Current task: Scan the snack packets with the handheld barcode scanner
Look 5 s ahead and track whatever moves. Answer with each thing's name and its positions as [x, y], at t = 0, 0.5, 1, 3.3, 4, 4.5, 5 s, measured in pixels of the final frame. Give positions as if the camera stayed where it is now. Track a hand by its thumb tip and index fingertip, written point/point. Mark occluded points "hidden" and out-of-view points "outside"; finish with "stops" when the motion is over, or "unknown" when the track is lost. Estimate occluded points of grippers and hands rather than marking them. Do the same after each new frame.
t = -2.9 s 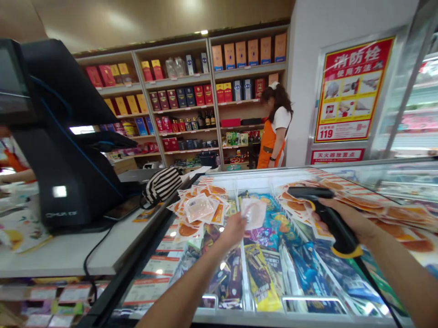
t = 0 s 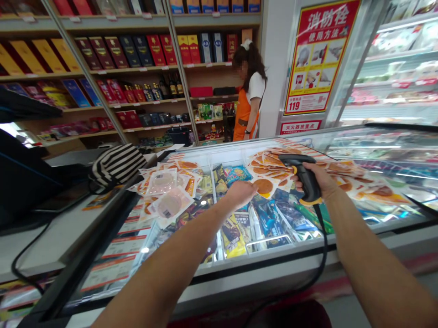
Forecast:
black and yellow barcode scanner: hidden hidden [229, 184] hidden hidden [260, 173] [219, 194]
white and orange snack packet: [264, 187] [242, 183] [180, 172] [164, 209] stops
white and orange snack packet: hidden hidden hidden [260, 170] [252, 171] [210, 175] [169, 176]
left hand: [252, 192]/[253, 192] [235, 188]/[235, 182] [183, 177]/[185, 172] [256, 179]/[255, 179] [239, 182]/[237, 177] [207, 183]/[206, 179] [160, 183]/[163, 179]

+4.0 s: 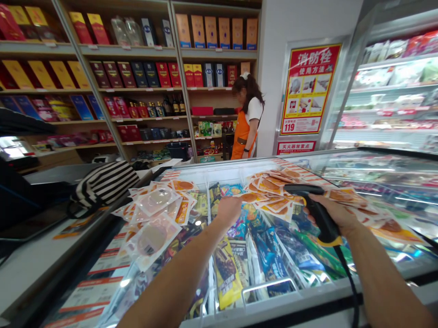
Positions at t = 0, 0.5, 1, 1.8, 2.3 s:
black and yellow barcode scanner: hidden [260, 204] [214, 228] [215, 225] hidden
white and orange snack packet: [251, 197] [206, 200] [161, 201] [149, 207] [154, 200]
left hand: [237, 208]/[234, 202] [202, 209]/[202, 204] [150, 209]/[155, 204] [171, 236]/[168, 214] [172, 218]/[170, 204]

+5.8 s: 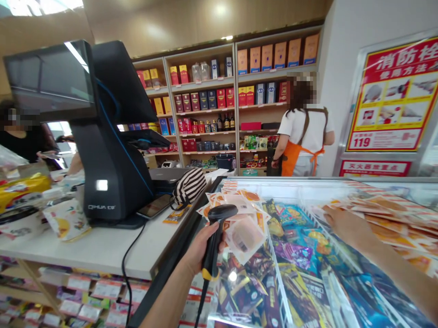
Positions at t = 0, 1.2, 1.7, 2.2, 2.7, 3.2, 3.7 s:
black and yellow barcode scanner: [214, 237] [248, 230] [247, 230] [247, 227] [246, 226] [249, 229] [223, 220]
white and orange snack packet: hidden [304, 201] [304, 200] [304, 199] [301, 200] [299, 203] [246, 234]
left hand: [219, 223]/[225, 234] [253, 216]/[260, 225] [252, 215]/[256, 227] [253, 215]/[255, 227] [251, 212]/[254, 224] [256, 218]/[258, 229] [229, 206]/[230, 219]

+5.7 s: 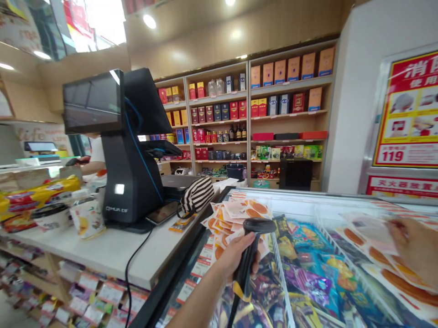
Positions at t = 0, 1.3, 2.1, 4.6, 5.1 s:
black and yellow barcode scanner: [249, 251] [255, 252] [225, 238] [260, 260] [257, 258]
white and orange snack packet: hidden [324, 232] [249, 248] hidden hidden
left hand: [252, 232]/[262, 243] [261, 237]/[269, 252] [233, 222]/[235, 234] [266, 241]/[274, 261] [265, 240]/[272, 257]

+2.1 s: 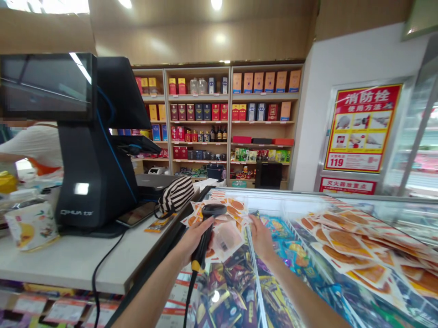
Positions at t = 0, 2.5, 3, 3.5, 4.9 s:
black and yellow barcode scanner: [205, 232] [236, 246] [234, 246] [233, 244] [234, 235]
white and orange snack packet: hidden hidden hidden [294, 220] [217, 204]
left hand: [213, 217]/[214, 228] [242, 230]/[248, 246] [241, 229]/[246, 243] [239, 226]/[244, 240] [238, 225]/[242, 236]

